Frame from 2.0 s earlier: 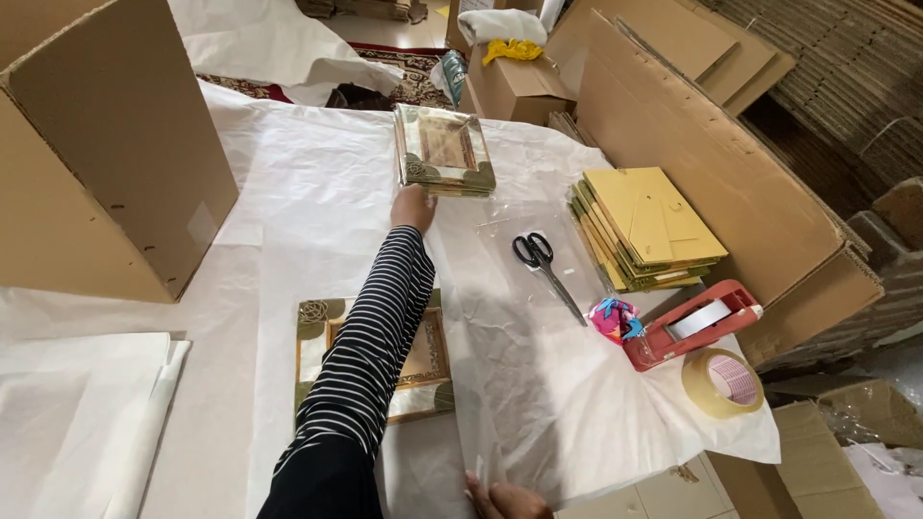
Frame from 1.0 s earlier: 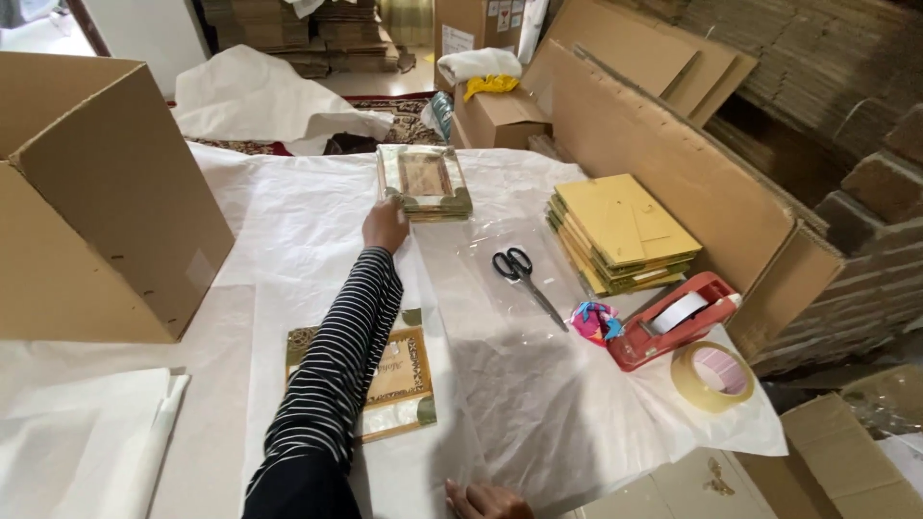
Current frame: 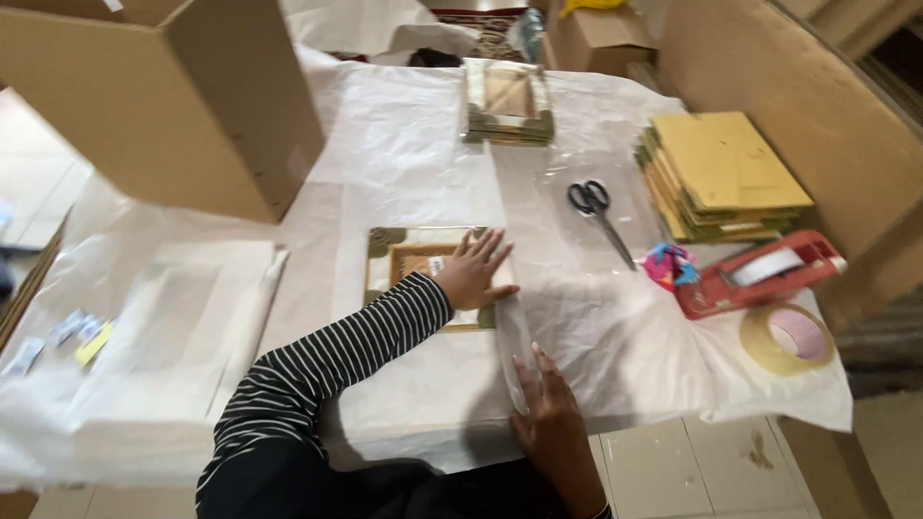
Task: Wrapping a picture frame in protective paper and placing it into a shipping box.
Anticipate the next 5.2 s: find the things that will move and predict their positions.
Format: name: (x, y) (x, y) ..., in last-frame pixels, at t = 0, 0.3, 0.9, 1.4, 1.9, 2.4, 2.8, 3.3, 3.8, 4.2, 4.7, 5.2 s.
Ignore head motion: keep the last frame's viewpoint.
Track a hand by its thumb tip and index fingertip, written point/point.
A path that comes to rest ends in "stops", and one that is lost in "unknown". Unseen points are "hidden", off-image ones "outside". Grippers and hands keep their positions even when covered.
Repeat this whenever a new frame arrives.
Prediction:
left hand: (518, 290)/(514, 243) (467, 312)/(465, 267) (427, 326)/(403, 272) (450, 333)/(455, 280) (529, 282)/(519, 230) (527, 283)/(515, 231) (526, 282)/(513, 230) (523, 285)/(511, 236) (521, 285)/(509, 229) (521, 286)/(506, 229) stops
right hand: (515, 412)/(516, 359) (517, 410)/(510, 362) (521, 410)/(506, 366) (518, 409)/(506, 367) (521, 419)/(513, 389) (504, 403)/(523, 369) (526, 423)/(522, 420) (471, 357)/(508, 314) (501, 437)/(524, 391) (487, 385)/(512, 330) (482, 224)/(494, 211) (492, 167)/(499, 158)

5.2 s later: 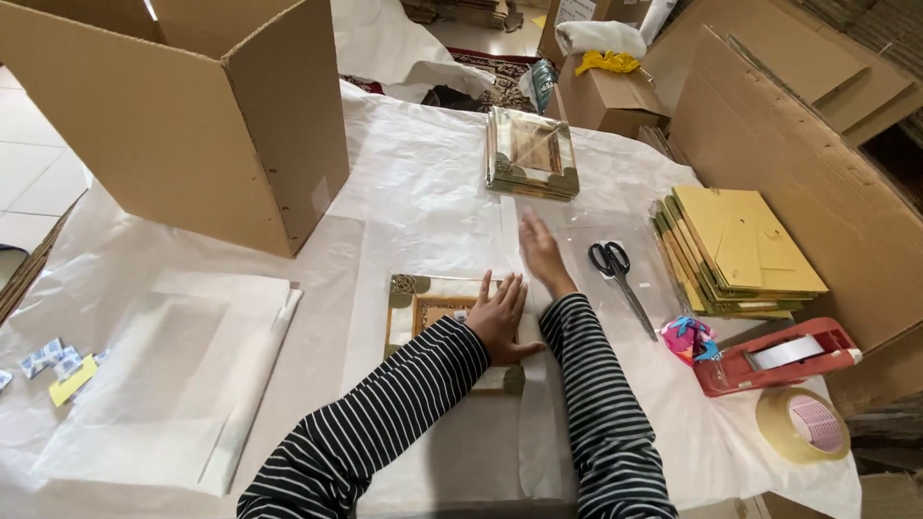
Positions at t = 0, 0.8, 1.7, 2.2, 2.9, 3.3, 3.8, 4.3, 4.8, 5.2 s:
left hand: (545, 351)/(526, 289) (544, 350)/(530, 286) (538, 340)/(545, 297) (553, 355)/(533, 291) (553, 351)/(534, 288) (548, 350)/(536, 287) (556, 358)/(536, 285) (524, 356)/(518, 299) (379, 317)/(350, 282) (390, 328)/(387, 287)
right hand: (522, 225)/(527, 214) (500, 266)/(523, 248) (513, 207)/(514, 212) (505, 222)/(510, 230) (494, 219)/(513, 204) (526, 350)/(541, 304) outside/(538, 477) (527, 353)/(529, 318) stops

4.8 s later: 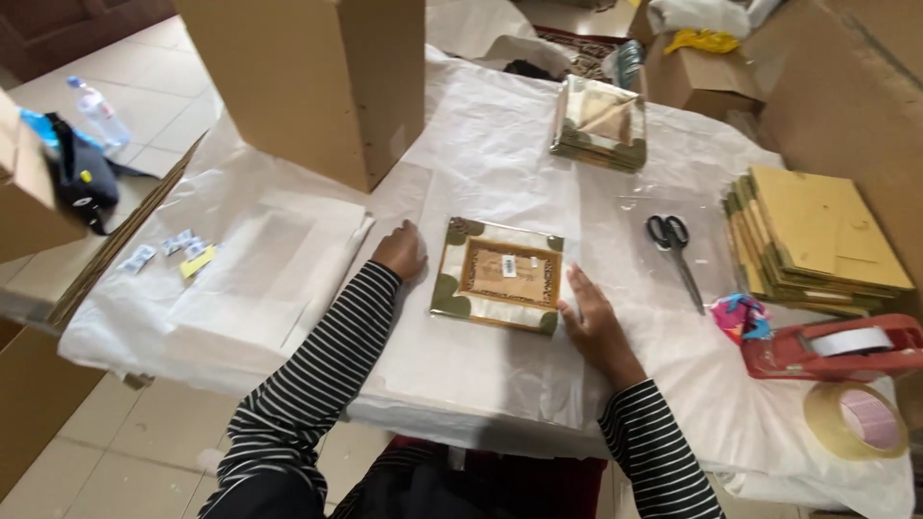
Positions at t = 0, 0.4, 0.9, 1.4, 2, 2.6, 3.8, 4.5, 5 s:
white wrapping paper sheet: (492, 285) (498, 282) (499, 280) (506, 279) (512, 280) (506, 282) (502, 285) (505, 287) (516, 275)
left hand: (428, 257)/(406, 224) (434, 261)/(436, 224) (442, 236)/(435, 213) (499, 271)/(475, 228) (528, 291)/(498, 236) (520, 311)/(516, 252) (505, 273)/(505, 251) (507, 294)/(503, 253) (479, 266)/(486, 224)
right hand: (560, 300)/(568, 270) (561, 303)/(566, 273) (561, 302)/(565, 271) (560, 301)/(564, 273) (549, 304)/(560, 272) (526, 344)/(549, 305) (405, 389)/(401, 385) (430, 210)/(468, 194) (463, 180)/(473, 174)

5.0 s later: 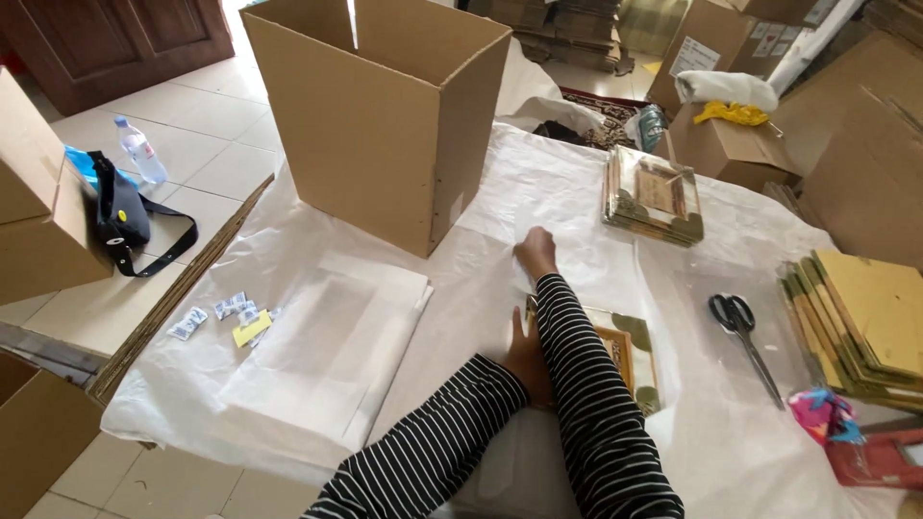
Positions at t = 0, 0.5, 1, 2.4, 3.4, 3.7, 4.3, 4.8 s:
white wrapping paper sheet: (584, 360) (586, 364) (570, 358) (585, 373) (588, 377) (588, 377) (589, 361) (592, 378)
left hand: (560, 358)/(568, 312) (530, 354)/(566, 317) (578, 369)/(570, 326) (533, 356)/(544, 330) (498, 403)/(521, 403) (494, 416)/(521, 411) (504, 443)/(526, 416) (508, 436)/(519, 426)
right hand: (517, 250)/(527, 245) (523, 223)/(529, 222) (548, 168)/(559, 160) (650, 416)/(636, 388) (673, 478)/(653, 458) (665, 473)/(652, 465) (667, 450)/(674, 466) (665, 476)/(665, 473)

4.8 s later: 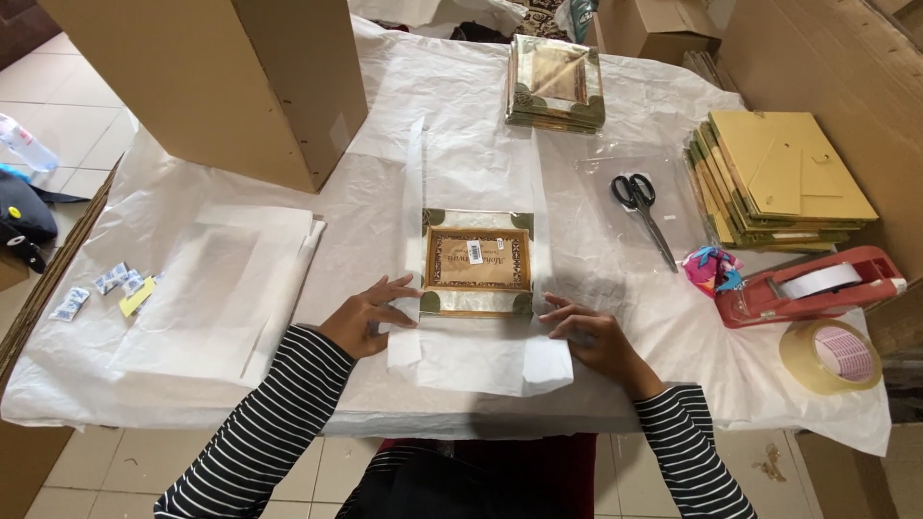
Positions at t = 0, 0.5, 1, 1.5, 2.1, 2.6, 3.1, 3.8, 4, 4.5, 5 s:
white wrapping paper sheet: (476, 268) (476, 266) (474, 263) (474, 262) (476, 249) stops
left hand: (405, 337)/(415, 327) (406, 337)/(411, 327) (405, 336)/(411, 328) (404, 335)/(412, 327) (408, 326)/(415, 316) (405, 283)/(408, 282) (415, 279)/(411, 278) (413, 260)/(407, 259) (412, 258)/(404, 255) (411, 251)/(407, 250) (411, 249)/(399, 238)
right hand: (551, 343)/(547, 339) (551, 339)/(550, 337) (553, 335)/(553, 337) (553, 333)/(551, 337) (544, 312)/(549, 314) (548, 299)/(550, 295) (538, 291)/(538, 288) (543, 278)/(558, 252) (545, 262)/(554, 244) (545, 258)/(548, 249) (546, 258)/(547, 251)

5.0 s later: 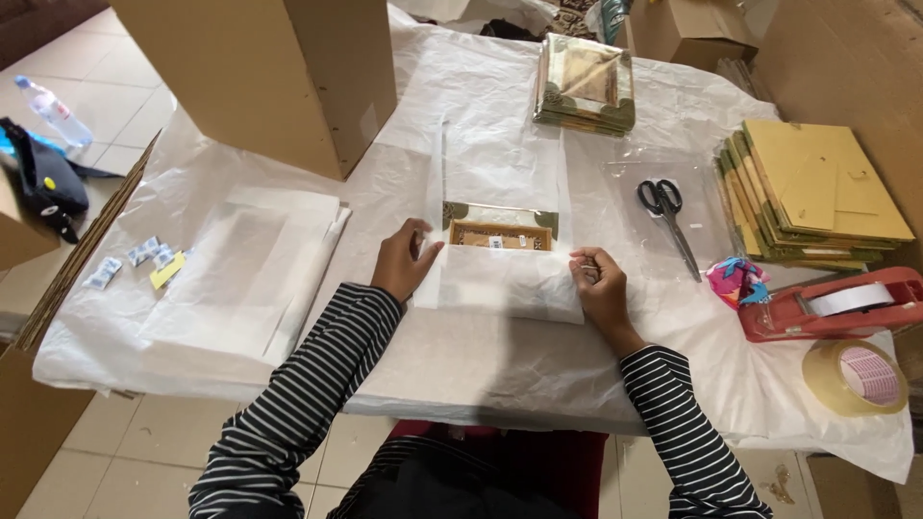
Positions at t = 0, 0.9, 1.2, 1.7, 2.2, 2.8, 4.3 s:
white wrapping paper sheet: (499, 249) (494, 250) (492, 249) (490, 248) (488, 239) stops
left hand: (439, 245)/(427, 233) (438, 240)/(434, 233) (436, 240)/(429, 232) (434, 241)/(421, 230) (433, 240)/(422, 231) (422, 254)/(415, 238) (423, 246)/(421, 229)
right hand: (572, 262)/(573, 255) (561, 263)/(556, 266) (534, 274)/(536, 255) (452, 263)/(499, 220) (439, 264)/(423, 233) (443, 259)/(428, 231) (446, 261)/(449, 250)

